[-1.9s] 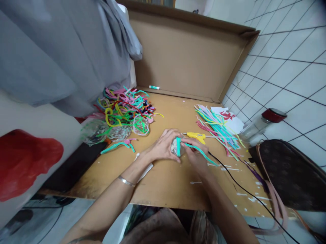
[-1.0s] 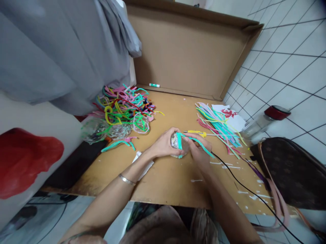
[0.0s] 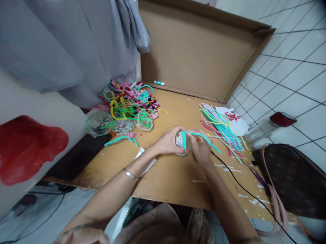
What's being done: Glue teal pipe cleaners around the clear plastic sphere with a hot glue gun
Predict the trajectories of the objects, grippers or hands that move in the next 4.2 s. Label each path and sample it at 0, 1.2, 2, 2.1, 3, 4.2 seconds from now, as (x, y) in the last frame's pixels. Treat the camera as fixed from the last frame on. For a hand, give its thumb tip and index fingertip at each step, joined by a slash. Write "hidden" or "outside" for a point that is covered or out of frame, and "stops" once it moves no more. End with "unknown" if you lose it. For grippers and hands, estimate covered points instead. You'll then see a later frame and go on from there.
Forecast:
teal pipe cleaner: (200, 135) (204, 130) (202, 133) (201, 133) (200, 140) (189, 133)
left hand: (178, 152)/(177, 133) (178, 152)/(177, 133) (178, 152)/(177, 133) (178, 153)/(177, 134) (178, 153)/(177, 133) (175, 146)/(171, 130)
right hand: (181, 134)/(179, 136) (189, 131)/(185, 134) (189, 132)/(188, 134) (189, 133)/(188, 136) (182, 133)/(184, 129) (198, 141)/(198, 141)

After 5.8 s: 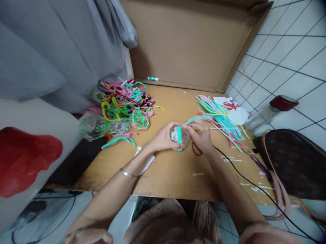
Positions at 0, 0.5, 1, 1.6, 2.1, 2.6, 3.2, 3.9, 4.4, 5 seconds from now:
teal pipe cleaner: (194, 119) (191, 107) (194, 124) (190, 123) (189, 124) (191, 122) (192, 127) stops
yellow hot glue gun: hidden hidden hidden (199, 129) (202, 125) (208, 120) (206, 122) stops
right hand: (175, 127)/(174, 131) (171, 122)/(174, 127) (173, 126)/(174, 124) (187, 133)/(199, 135) (194, 131)/(201, 130) (199, 129)/(205, 129) (195, 130)/(201, 132) (195, 130)/(200, 131) (196, 129)/(201, 132) (196, 129)/(203, 134)

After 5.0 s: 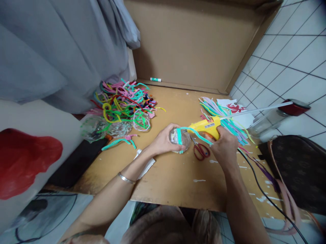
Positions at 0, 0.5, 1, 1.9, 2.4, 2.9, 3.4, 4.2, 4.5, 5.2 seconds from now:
right hand: (199, 133)/(206, 138) (199, 132)/(206, 139) (200, 132)/(203, 135) (199, 132)/(202, 132) (200, 132)/(202, 131) (201, 133)/(203, 133) (195, 134)/(202, 138) (192, 136)/(194, 137) (198, 131)/(202, 135) (195, 132)/(196, 129)

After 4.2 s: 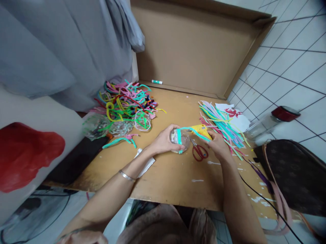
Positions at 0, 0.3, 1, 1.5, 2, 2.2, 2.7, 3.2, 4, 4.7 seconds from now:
teal pipe cleaner: (194, 131) (194, 132) (196, 133) (197, 133) (199, 135) (200, 134) (200, 135) (199, 136) (198, 137) (198, 138)
right hand: (190, 138)/(192, 139) (197, 133)/(200, 137) (194, 134)/(194, 132) (181, 132)/(178, 132) (182, 135)/(180, 135) (183, 135)/(180, 136) (183, 136)/(180, 137) (182, 137)/(179, 138) (181, 138)/(178, 139) (180, 139)/(177, 141)

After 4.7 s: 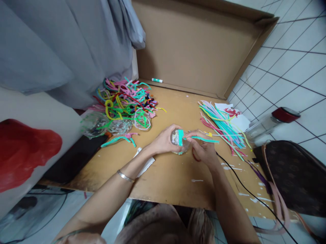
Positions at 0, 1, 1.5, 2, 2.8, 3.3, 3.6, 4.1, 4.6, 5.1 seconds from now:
left hand: (174, 150)/(174, 132) (176, 151)/(175, 132) (175, 149)/(174, 131) (176, 148)/(174, 131) (177, 150)/(176, 135) (175, 161)/(174, 135) (174, 163)/(174, 136) (172, 160)/(175, 135) (174, 152)/(174, 132) (176, 153)/(177, 132)
right hand: (181, 139)/(178, 140) (180, 139)/(178, 140) (180, 139)/(177, 140) (179, 140)/(176, 141) (178, 140)/(176, 141) (177, 141)/(175, 141) (177, 141)/(174, 143) (177, 140)/(174, 140) (181, 136)/(177, 134) (181, 134)/(180, 133)

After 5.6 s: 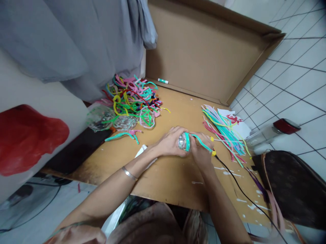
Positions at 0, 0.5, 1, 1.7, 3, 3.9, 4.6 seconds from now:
teal pipe cleaner: (199, 139) (201, 136) (200, 135) (199, 130) (197, 135) (200, 130) (194, 130)
right hand: (183, 136)/(180, 139) (185, 135)/(182, 133) (188, 136)/(182, 136) (190, 131)/(187, 132) (186, 136)/(185, 128) (197, 128)/(188, 129) (191, 128)/(187, 118)

